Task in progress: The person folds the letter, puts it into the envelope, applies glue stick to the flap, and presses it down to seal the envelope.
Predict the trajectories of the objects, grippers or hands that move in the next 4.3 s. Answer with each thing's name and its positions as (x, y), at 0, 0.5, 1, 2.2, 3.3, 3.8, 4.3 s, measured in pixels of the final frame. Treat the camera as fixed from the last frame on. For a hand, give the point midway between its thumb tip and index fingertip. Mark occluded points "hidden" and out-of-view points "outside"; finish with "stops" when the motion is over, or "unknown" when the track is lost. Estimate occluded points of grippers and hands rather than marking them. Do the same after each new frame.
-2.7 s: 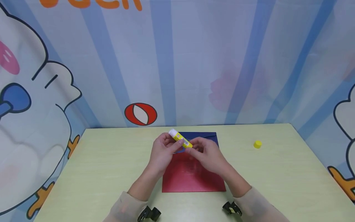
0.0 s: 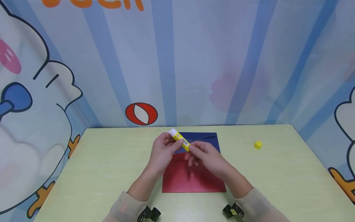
yellow and white glue stick: (180, 139) (181, 139) (180, 140) (181, 140) (181, 139) (183, 139) (196, 134)
right hand: (186, 145) (186, 145) (185, 146) (185, 146) (185, 144) (186, 142) (199, 136)

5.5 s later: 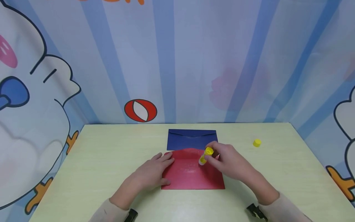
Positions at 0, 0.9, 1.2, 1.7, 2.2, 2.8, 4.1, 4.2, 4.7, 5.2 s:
yellow and white glue stick: (205, 157) (186, 160) (189, 163) (206, 159) (187, 160) (199, 162) (199, 162) (202, 161) (189, 160) (192, 163)
right hand: (203, 152) (183, 157) (186, 160) (201, 157) (185, 157) (195, 161) (194, 160) (197, 159) (186, 158) (189, 162)

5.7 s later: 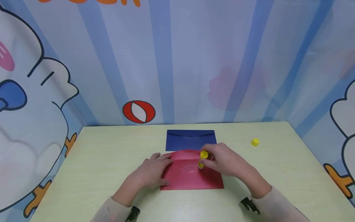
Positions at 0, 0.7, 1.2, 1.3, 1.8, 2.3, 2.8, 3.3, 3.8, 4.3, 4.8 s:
yellow and white glue stick: (202, 160) (201, 145) (198, 136) (197, 135) (189, 131) (187, 131) (185, 131) stops
left hand: (171, 168) (172, 167) (176, 144) (178, 139) (185, 130) (185, 128) (183, 127) stops
right hand: (198, 158) (203, 142) (201, 136) (200, 135) (193, 132) (191, 133) stops

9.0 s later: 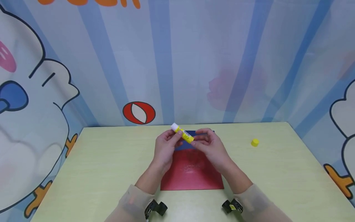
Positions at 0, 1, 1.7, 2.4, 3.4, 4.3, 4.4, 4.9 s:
yellow and white glue stick: (183, 133) (171, 137) (168, 138) (173, 139) (182, 142) (182, 144) stops
yellow glue stick cap: (255, 142) hidden (254, 141) (230, 135) (194, 139) (192, 142) stops
left hand: (180, 128) (172, 131) (172, 135) (174, 136) (182, 141) stops
right hand: (192, 135) (242, 132) (247, 139) (224, 133) (192, 138) (191, 140) stops

